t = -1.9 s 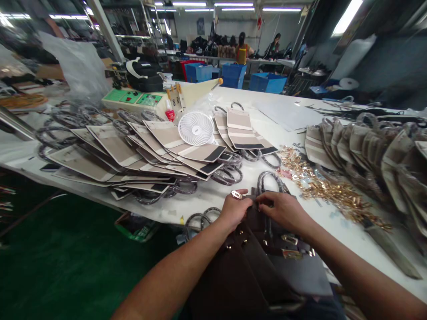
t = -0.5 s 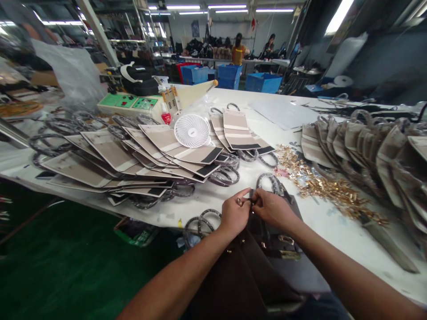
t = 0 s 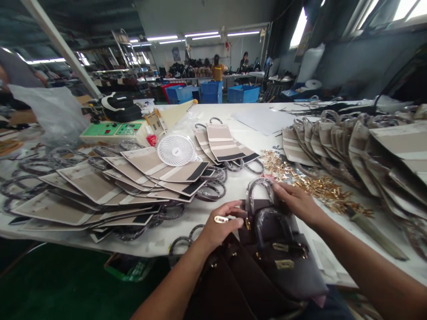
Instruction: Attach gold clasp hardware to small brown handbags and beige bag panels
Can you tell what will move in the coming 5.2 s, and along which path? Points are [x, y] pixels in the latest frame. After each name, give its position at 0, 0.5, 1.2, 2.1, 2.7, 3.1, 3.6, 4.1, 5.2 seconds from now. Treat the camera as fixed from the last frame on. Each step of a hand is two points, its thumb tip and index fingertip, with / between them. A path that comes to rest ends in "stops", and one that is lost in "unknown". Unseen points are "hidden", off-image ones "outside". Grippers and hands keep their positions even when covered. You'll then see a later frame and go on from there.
small brown handbag: [284, 253] [278, 233] [284, 234] [278, 237] [280, 251] [277, 252] [274, 255] [272, 255] [277, 246]
left hand: [245, 224]/[242, 205] [253, 214]/[246, 200] [250, 205]/[245, 209] [248, 216]/[245, 208] [255, 221]/[251, 211] [252, 219]/[250, 214] [246, 214]/[240, 198] [246, 212]/[240, 195] [244, 210]/[246, 199]
right hand: [276, 185]/[268, 189] [300, 276]/[287, 277] [289, 194]/[289, 192] [259, 190]/[258, 193] [258, 218]/[259, 213] [257, 219]/[255, 218] [259, 220]/[255, 219] [254, 217]/[253, 213] [257, 200]/[255, 195]

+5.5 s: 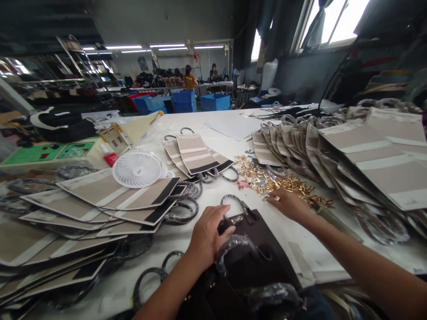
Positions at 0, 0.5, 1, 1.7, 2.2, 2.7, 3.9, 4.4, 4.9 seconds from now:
small brown handbag: [257, 253] [260, 252] [263, 248] [259, 258] [262, 257] [261, 255] [263, 262] hidden hidden
small gold clasp: hidden hidden [270, 213] [264, 211] [260, 211] [262, 212] [260, 216] hidden hidden
left hand: [230, 227]/[230, 207] [253, 220]/[257, 210] [257, 211]/[257, 213] [263, 200]/[263, 190] [255, 228]/[245, 213] [255, 225]/[244, 216] [254, 219]/[253, 217] unknown
right hand: [271, 197]/[269, 197] [275, 197]/[273, 201] [268, 209]/[269, 212] [257, 218]/[254, 217] [261, 215]/[259, 212] [264, 217]/[259, 217] [261, 220]/[257, 219] unknown

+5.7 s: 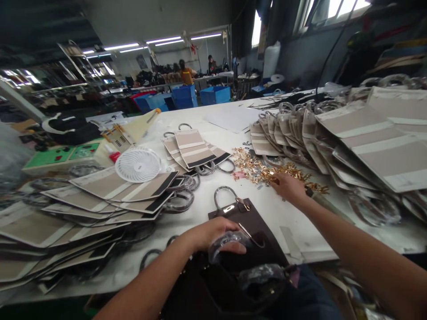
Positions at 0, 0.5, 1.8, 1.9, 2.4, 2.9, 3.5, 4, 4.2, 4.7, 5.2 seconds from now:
small brown handbag: [250, 240] [251, 238] [247, 242] [247, 242] [248, 243] [243, 246] [243, 241] [247, 247] [245, 248] stops
small gold clasp: hidden hidden [269, 210] [269, 210] [272, 216] [254, 253] [255, 251] [263, 231] [262, 232] [258, 236] [255, 231]
left hand: [247, 256]/[245, 248] [241, 241]/[240, 239] [251, 241]/[258, 242] [252, 239]/[259, 245] [251, 250]/[261, 243] [259, 243]/[253, 237] [258, 238]/[259, 228] [253, 236]/[252, 236] [252, 235]/[252, 236] [253, 235]/[253, 236] [252, 235]/[255, 238]
right hand: [272, 182]/[271, 179] [276, 178]/[274, 175] [277, 219]/[272, 211] [274, 218]/[273, 213] [271, 224]/[274, 225] [258, 255]/[260, 258] [259, 253]/[260, 257] [266, 236]/[265, 236] [266, 238]/[261, 230] [263, 241]/[257, 237] [264, 242]/[259, 243]

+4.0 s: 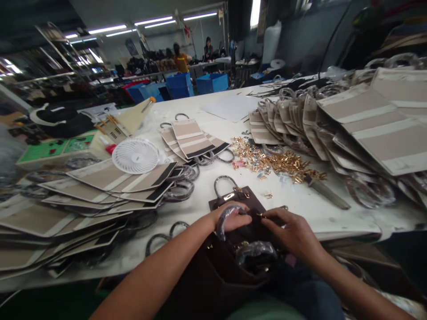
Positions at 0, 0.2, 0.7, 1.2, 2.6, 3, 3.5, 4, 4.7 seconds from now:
small brown handbag: [247, 231] [244, 232] [245, 234] [245, 235] [245, 234] [245, 233] [244, 234] [249, 231] [258, 245]
small brown handbag: [210, 276] [210, 276] [210, 276] [210, 276] [210, 276] [210, 276] [210, 276] [210, 276] outside
small gold clasp: [262, 215] [261, 217] [257, 221] [254, 216] [257, 219] [253, 219] hidden hidden hidden
left hand: [252, 220]/[251, 220] [252, 220]/[251, 221] [252, 220]/[253, 221] [251, 219]/[254, 222] [250, 216]/[248, 218] [250, 217]/[250, 220] [251, 218]/[253, 220] [148, 265]/[139, 263] [193, 309]/[188, 281]
right hand: [265, 219]/[263, 220] [264, 221]/[260, 215] [261, 225]/[256, 221] [263, 226]/[258, 227] [261, 223]/[255, 222] [257, 222]/[252, 222] [254, 221]/[257, 216] [290, 268]/[291, 240] [263, 240]/[265, 226]

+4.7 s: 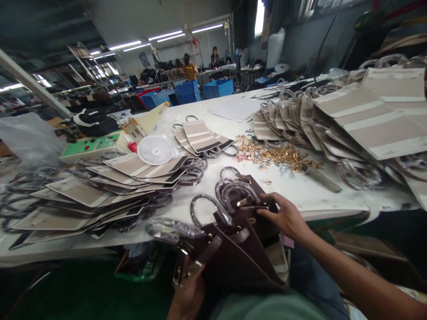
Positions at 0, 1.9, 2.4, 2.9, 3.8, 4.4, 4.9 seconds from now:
small brown handbag: [257, 218] [245, 196] [246, 201] stops
left hand: [204, 257]/[199, 243] [250, 215]/[255, 209] [245, 199]/[242, 186] [245, 196]/[246, 193] [249, 200]/[247, 198] [249, 199]/[247, 197] [245, 198]/[244, 193]
right hand: [261, 210]/[263, 201] [257, 147]/[255, 148] [251, 189]/[249, 195] [249, 190]/[245, 195] [251, 197]/[252, 202] [249, 193]/[248, 201] [244, 190]/[242, 197]

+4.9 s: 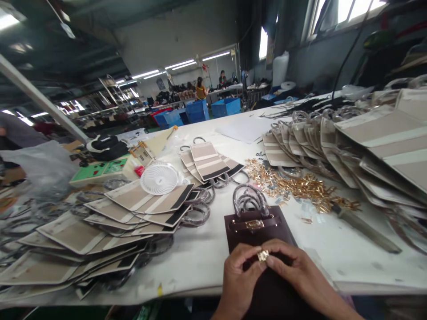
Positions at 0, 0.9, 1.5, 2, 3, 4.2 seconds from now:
small brown handbag: [264, 249] [268, 264] [270, 264] [272, 262] [275, 264] [278, 267]
small gold clasp: [263, 255] [267, 222] [263, 220] [258, 220] [257, 220] hidden
left hand: [267, 264]/[264, 253] [237, 216]/[235, 222] [231, 216]/[253, 217] [230, 217]/[255, 218] [230, 217]/[254, 217] [236, 220]/[255, 218]
right hand: [267, 258]/[263, 262] [270, 227]/[265, 220] [267, 223]/[259, 215] [261, 222]/[255, 219] [263, 223]/[255, 221] [260, 228]/[257, 226]

